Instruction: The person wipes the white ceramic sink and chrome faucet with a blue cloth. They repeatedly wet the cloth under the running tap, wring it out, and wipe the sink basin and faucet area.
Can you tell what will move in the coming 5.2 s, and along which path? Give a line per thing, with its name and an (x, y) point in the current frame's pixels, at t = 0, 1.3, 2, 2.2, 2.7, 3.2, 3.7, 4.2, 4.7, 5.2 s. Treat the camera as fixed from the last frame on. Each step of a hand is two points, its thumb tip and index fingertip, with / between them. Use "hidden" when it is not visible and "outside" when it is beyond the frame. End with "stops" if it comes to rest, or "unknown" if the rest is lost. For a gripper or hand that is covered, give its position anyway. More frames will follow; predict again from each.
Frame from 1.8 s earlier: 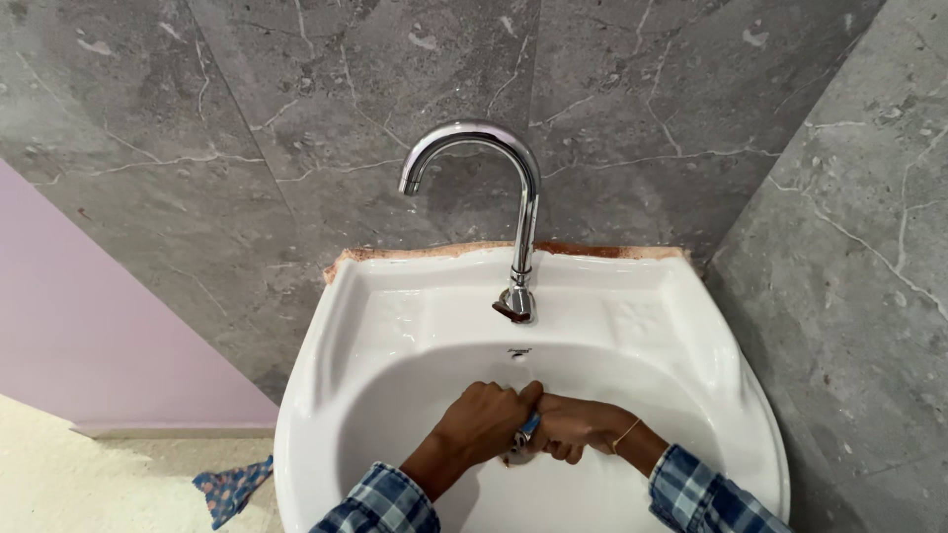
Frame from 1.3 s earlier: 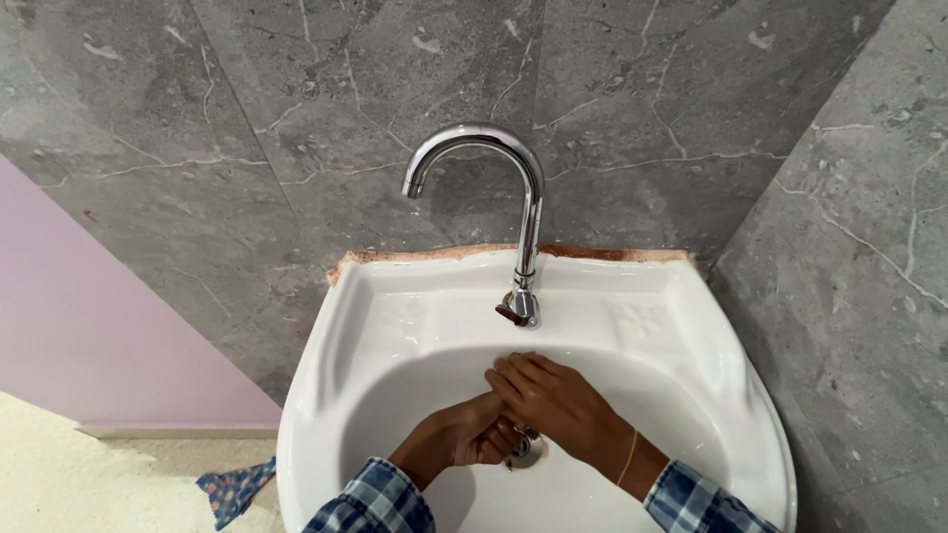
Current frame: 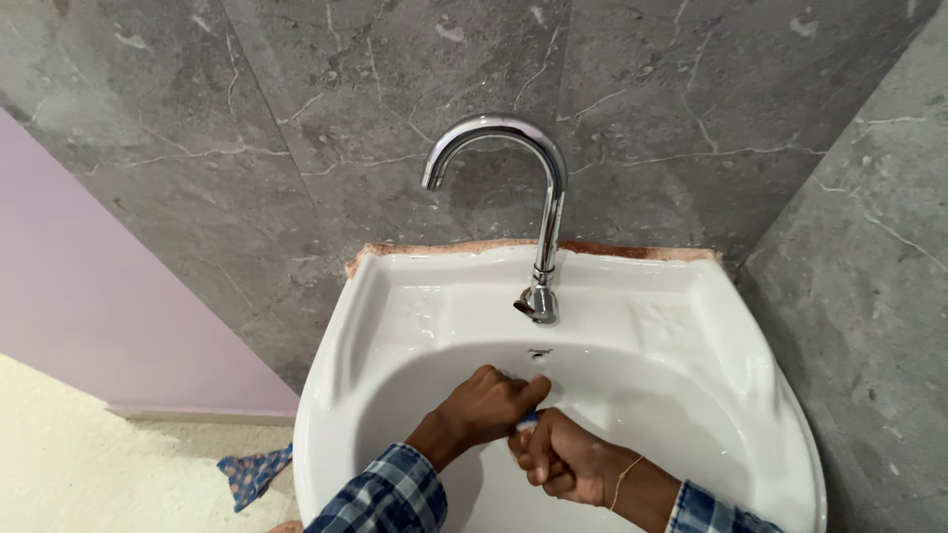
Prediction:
blue and white striped cloth: (529, 419) (534, 369) (497, 403) (500, 378) (501, 390) (506, 363) (483, 351) (422, 281) (440, 366) (447, 341)
left hand: (528, 415)/(529, 393) (523, 371)/(531, 353) (512, 350)/(522, 337) (514, 343)/(513, 320) (484, 318)/(491, 306) (426, 300)/(428, 282) (385, 267)/(374, 245) (332, 310)/(336, 290) (355, 428)/(369, 409) (443, 343)/(417, 312)
right hand: (540, 470)/(543, 441) (534, 384)/(539, 358) (540, 390)/(530, 378) (545, 369)/(545, 371) (526, 377)/(537, 380) (569, 341)/(565, 339) (575, 324)/(570, 322) (517, 326)/(511, 312) (506, 438)/(506, 416) (449, 346)/(461, 304)

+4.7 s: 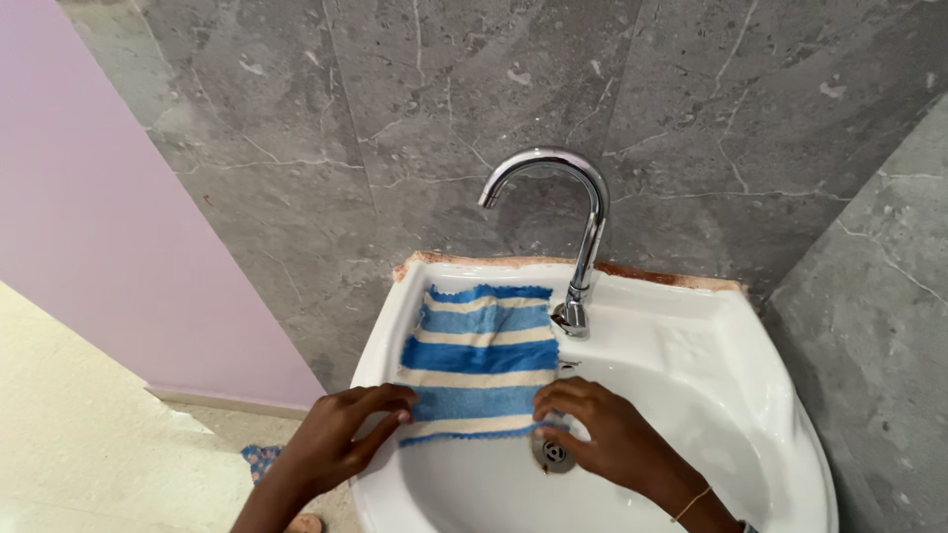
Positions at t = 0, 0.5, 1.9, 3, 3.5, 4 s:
blue and white striped cloth: (480, 364) (483, 343) (478, 342) (477, 345) (426, 361) (470, 341)
left hand: (401, 415)/(413, 399) (481, 344)/(456, 314) (480, 349)/(448, 315) (473, 365)/(451, 326) (436, 335)/(475, 310) (469, 341)/(490, 336)
right hand: (539, 434)/(537, 415) (486, 348)/(498, 310) (493, 389)/(490, 319) (497, 373)/(481, 325) (423, 386)/(400, 358) (480, 342)/(481, 298)

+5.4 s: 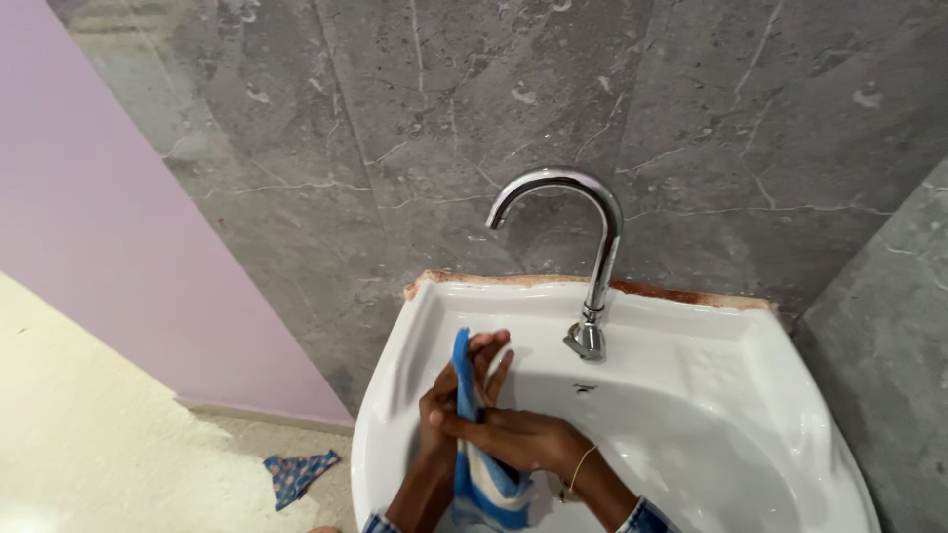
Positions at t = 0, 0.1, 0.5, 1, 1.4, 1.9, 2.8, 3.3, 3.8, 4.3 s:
blue and white striped cloth: (477, 441) (478, 422) (492, 392) (489, 386) (501, 469) (469, 364) (474, 416) outside (641, 454) (507, 497)
left hand: (451, 366)/(487, 335) (454, 359)/(485, 332) (487, 371)/(491, 355) (446, 370)/(445, 366) (421, 434)/(421, 425) (473, 358)/(455, 325) (438, 473)/(460, 400) outside (657, 528)/(647, 490) outside/(509, 483)
right hand: (449, 426)/(491, 476) (465, 422)/(526, 469) (487, 402)/(485, 356) (522, 402)/(542, 396) (536, 403)/(533, 390) (477, 369)/(474, 329) (486, 434)/(476, 401) outside (655, 459)/(653, 451) (536, 503)/(516, 475)

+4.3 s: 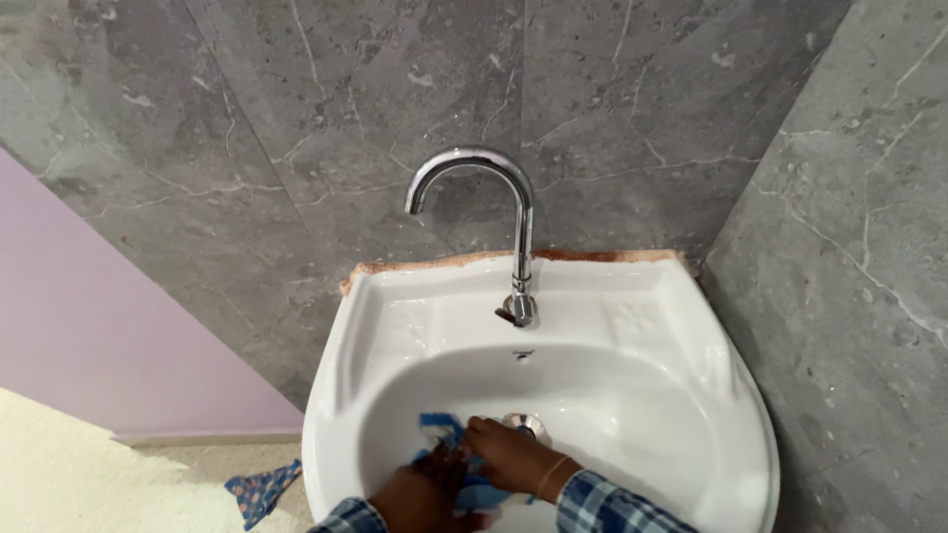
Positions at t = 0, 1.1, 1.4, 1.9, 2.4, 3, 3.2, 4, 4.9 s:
blue and white striped cloth: (462, 462) (454, 419) (450, 375) (466, 338) (484, 351) (560, 322) (569, 324) (588, 326) (608, 334)
left hand: (482, 517)/(463, 450) (475, 500)/(469, 438) (451, 441)/(450, 383) (498, 366)/(486, 319) (544, 412)/(518, 338) (619, 373)/(584, 305) (624, 370)/(594, 303) (639, 376)/(617, 315) (636, 382)/(632, 321)
right hand: (490, 464)/(470, 441) (484, 491)/(454, 430) (474, 435)/(451, 377) (504, 365)/(493, 319) (532, 387)/(510, 328) (585, 330)/(591, 298) (596, 318)/(604, 300) (604, 324)/(624, 307) (609, 314)/(652, 302)

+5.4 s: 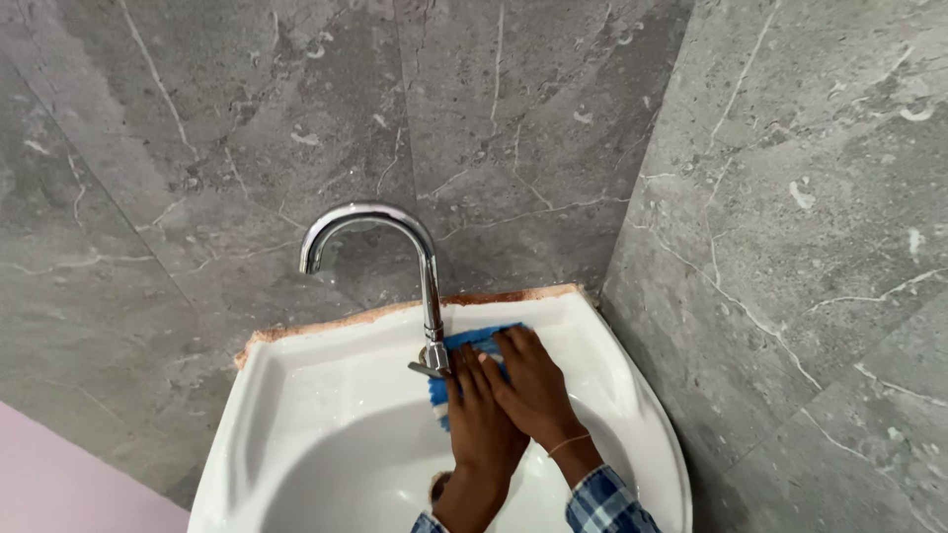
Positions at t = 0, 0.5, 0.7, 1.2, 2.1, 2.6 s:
blue and white striped cloth: (477, 367) (524, 366) (527, 367) (515, 369) (384, 398) (340, 388)
left hand: (528, 398)/(485, 351) (587, 401)/(552, 341) (589, 411)/(566, 353) (572, 414)/(545, 348) (384, 408)/(361, 380) (328, 374)/(299, 336)
right hand: (486, 357)/(501, 336) (525, 346)/(551, 342) (526, 347)/(554, 347) (520, 361)/(532, 350) (433, 432)/(419, 415) (351, 373)/(350, 352)

